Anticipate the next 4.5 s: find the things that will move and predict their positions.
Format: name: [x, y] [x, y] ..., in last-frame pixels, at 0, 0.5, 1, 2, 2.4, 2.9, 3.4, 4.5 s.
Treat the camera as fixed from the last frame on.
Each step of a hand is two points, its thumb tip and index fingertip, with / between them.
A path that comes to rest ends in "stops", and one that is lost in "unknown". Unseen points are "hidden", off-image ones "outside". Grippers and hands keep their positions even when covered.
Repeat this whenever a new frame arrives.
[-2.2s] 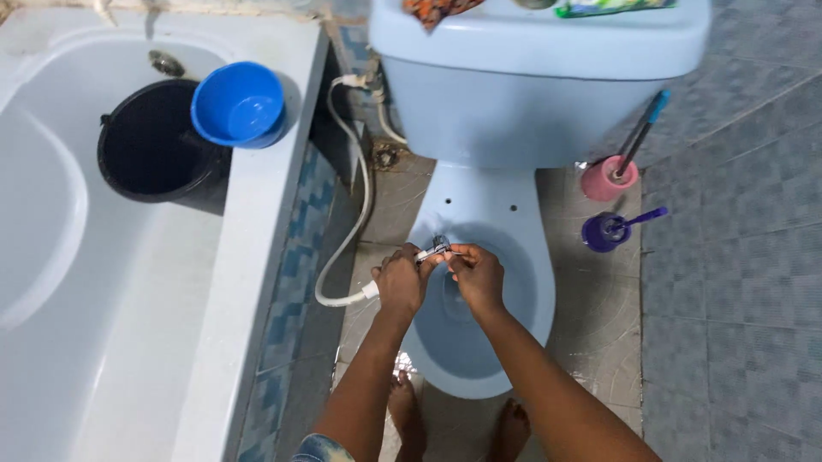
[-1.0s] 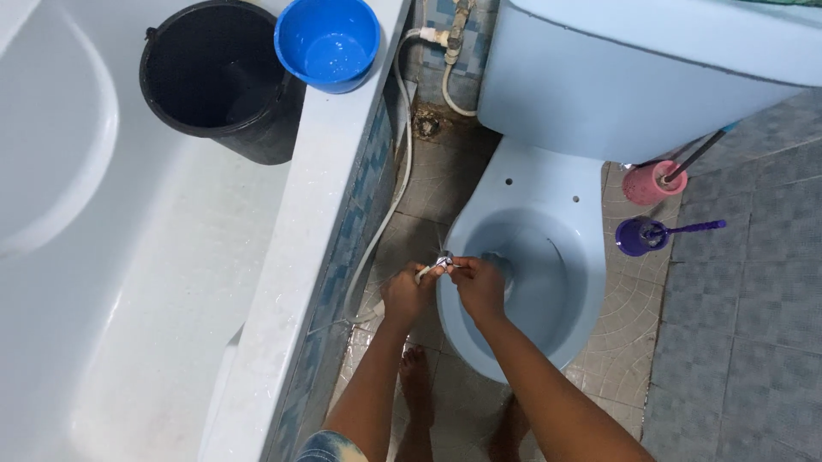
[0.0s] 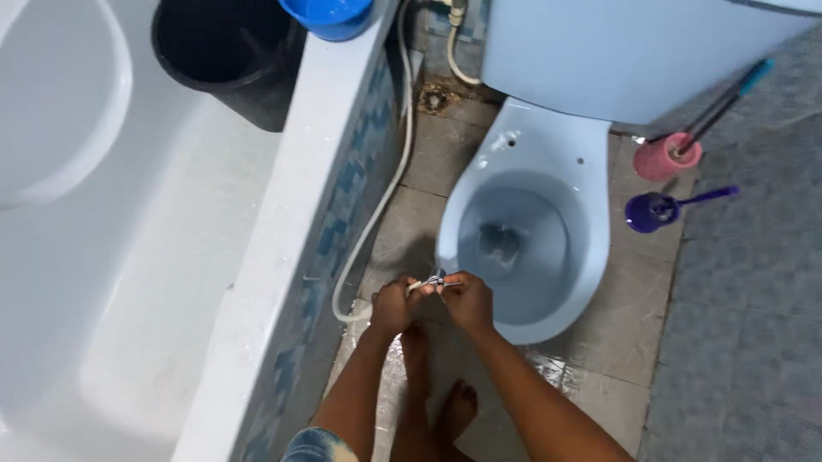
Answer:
white bidet sprayer with chrome head and hose: [411, 289] [411, 337] [408, 389] [497, 453] [556, 436] [600, 409] [644, 382] [553, 308]
left hand: [431, 288]/[414, 287] [436, 341]/[414, 332] [439, 402]/[416, 389] outside/[504, 442] [592, 457]/[555, 425] [645, 433]/[607, 406] [689, 397]/[643, 373] [607, 320]/[552, 310]
right hand: [439, 288]/[446, 283] [444, 340]/[448, 334] [448, 389]/[451, 384] outside [598, 458]/[596, 448] [636, 422]/[631, 409] [692, 395]/[687, 374] [606, 340]/[601, 307]

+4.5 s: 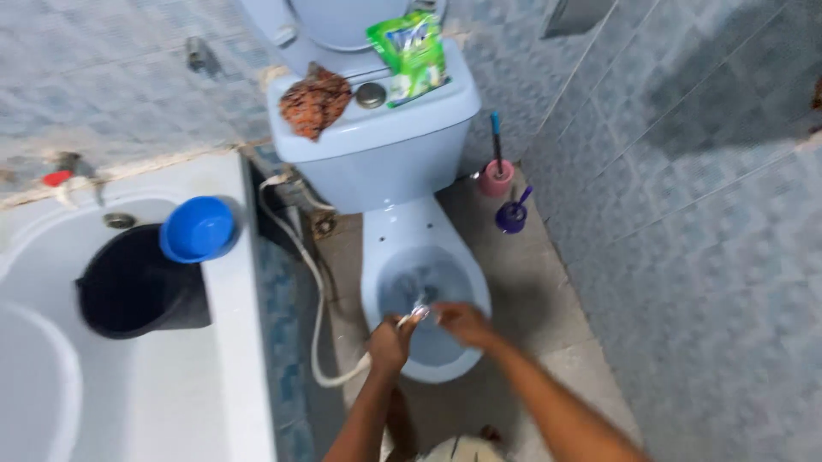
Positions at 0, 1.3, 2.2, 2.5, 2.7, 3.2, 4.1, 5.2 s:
white bidet sprayer with chrome head and hose: [398, 326] [389, 379] [412, 419] [405, 433] [408, 436] [407, 435] [365, 350] [342, 308]
left hand: [417, 317]/[404, 326] [419, 372]/[406, 373] [443, 433]/[430, 428] [439, 449]/[420, 443] [440, 452]/[424, 447] [441, 451]/[424, 444] [395, 343]/[378, 350] [378, 298]/[351, 312]
right hand: [439, 323]/[432, 307] [452, 351]/[451, 339] [456, 432]/[458, 424] [450, 454]/[457, 450] [450, 452]/[456, 447] [452, 451]/[457, 443] [415, 340]/[411, 335] [382, 303]/[385, 305]

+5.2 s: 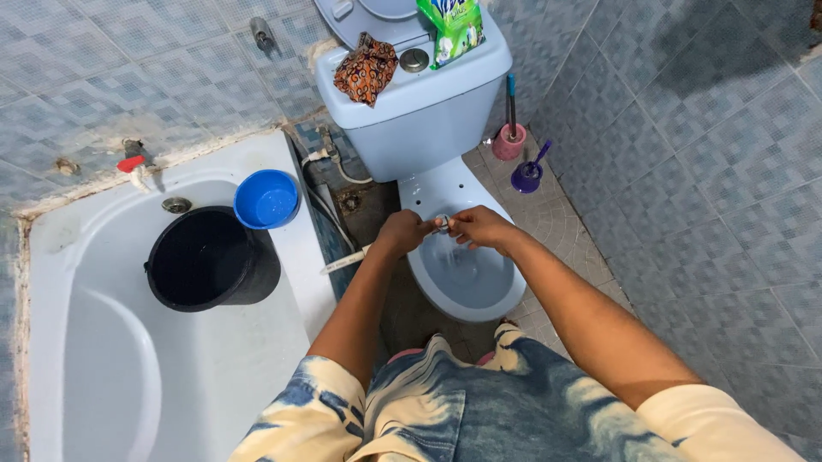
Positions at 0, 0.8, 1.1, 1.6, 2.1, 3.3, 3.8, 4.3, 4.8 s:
white bidet sprayer with chrome head and hose: [408, 235] [421, 240] [420, 245] [424, 241] [422, 241] [440, 238] [437, 233] [427, 227] [422, 227]
left hand: [442, 222]/[415, 240] [455, 225]/[435, 239] [454, 234]/[431, 248] [458, 226]/[436, 244] [457, 233]/[434, 243] [473, 228]/[454, 242] [469, 221]/[451, 229] [459, 214]/[442, 218] [453, 212]/[435, 219]
right hand: [449, 224]/[448, 229] [466, 226]/[463, 227] [463, 236]/[461, 244] [467, 230]/[466, 237] [467, 236]/[466, 243] [484, 231]/[485, 238] [480, 222]/[478, 218] [480, 216]/[474, 209] [494, 211]/[488, 206]

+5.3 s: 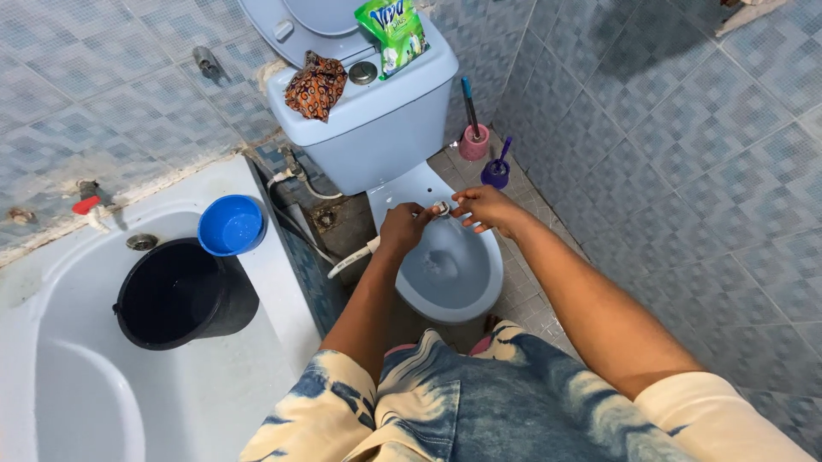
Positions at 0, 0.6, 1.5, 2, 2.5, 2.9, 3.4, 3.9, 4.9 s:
white bidet sprayer with chrome head and hose: [408, 225] [418, 231] [403, 233] [389, 225] [384, 221] [386, 216] [395, 217] [390, 222] [394, 216]
left hand: [439, 209]/[427, 219] [449, 220]/[433, 233] [437, 227]/[415, 238] [423, 220]/[399, 229] [417, 213]/[397, 222] [419, 206]/[399, 217] [427, 206]/[407, 216] [425, 212]/[403, 223] [426, 203]/[406, 213]
right hand: [460, 203]/[455, 200] [462, 214]/[462, 222] [446, 229]/[447, 235] [432, 221]/[430, 225] [423, 215]/[420, 214] [422, 211]/[419, 208] [433, 209]/[430, 205] [431, 216]/[428, 213] [434, 207]/[432, 199]

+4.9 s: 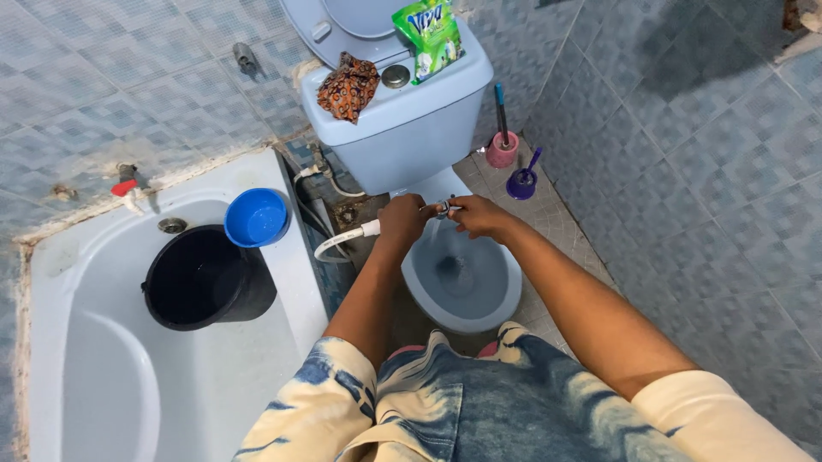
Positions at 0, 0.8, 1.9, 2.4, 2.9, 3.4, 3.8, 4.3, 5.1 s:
white bidet sprayer with chrome head and hose: [408, 218] [419, 215] [414, 236] [412, 237] [415, 234] [411, 232] [416, 230] [417, 231] [404, 233]
left hand: [442, 208]/[420, 215] [454, 201]/[436, 208] [447, 230]/[429, 232] [444, 231]/[427, 235] [451, 226]/[432, 231] [446, 225]/[427, 229] [451, 221]/[434, 226] [453, 224]/[434, 231] [441, 224]/[422, 234]
right hand: [449, 212]/[447, 204] [460, 202]/[458, 195] [455, 225]/[459, 230] [454, 228]/[456, 231] [458, 220]/[458, 224] [453, 219]/[453, 223] [458, 214]/[460, 219] [458, 218]/[462, 223] [447, 218]/[450, 223]

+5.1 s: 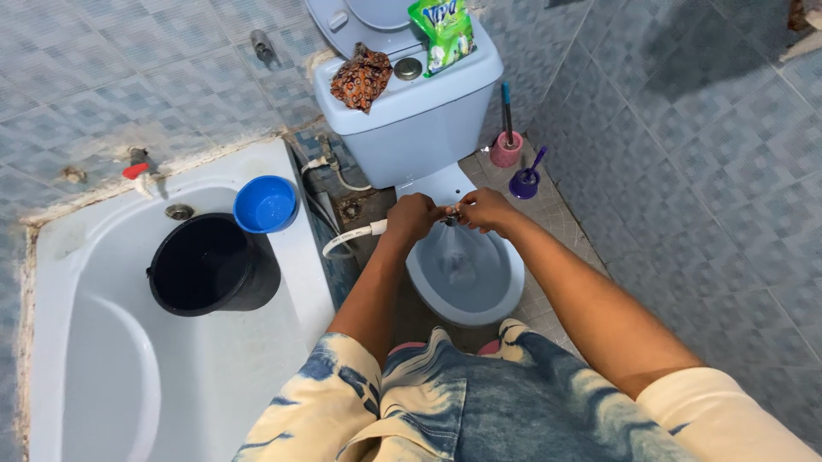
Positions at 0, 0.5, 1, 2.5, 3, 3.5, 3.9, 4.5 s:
left hand: [451, 210]/[432, 221] [463, 211]/[446, 217] [451, 208]/[433, 214] [448, 206]/[429, 214] [459, 207]/[441, 213] [458, 205]/[440, 212] [448, 203]/[430, 210] [460, 201]/[444, 207]

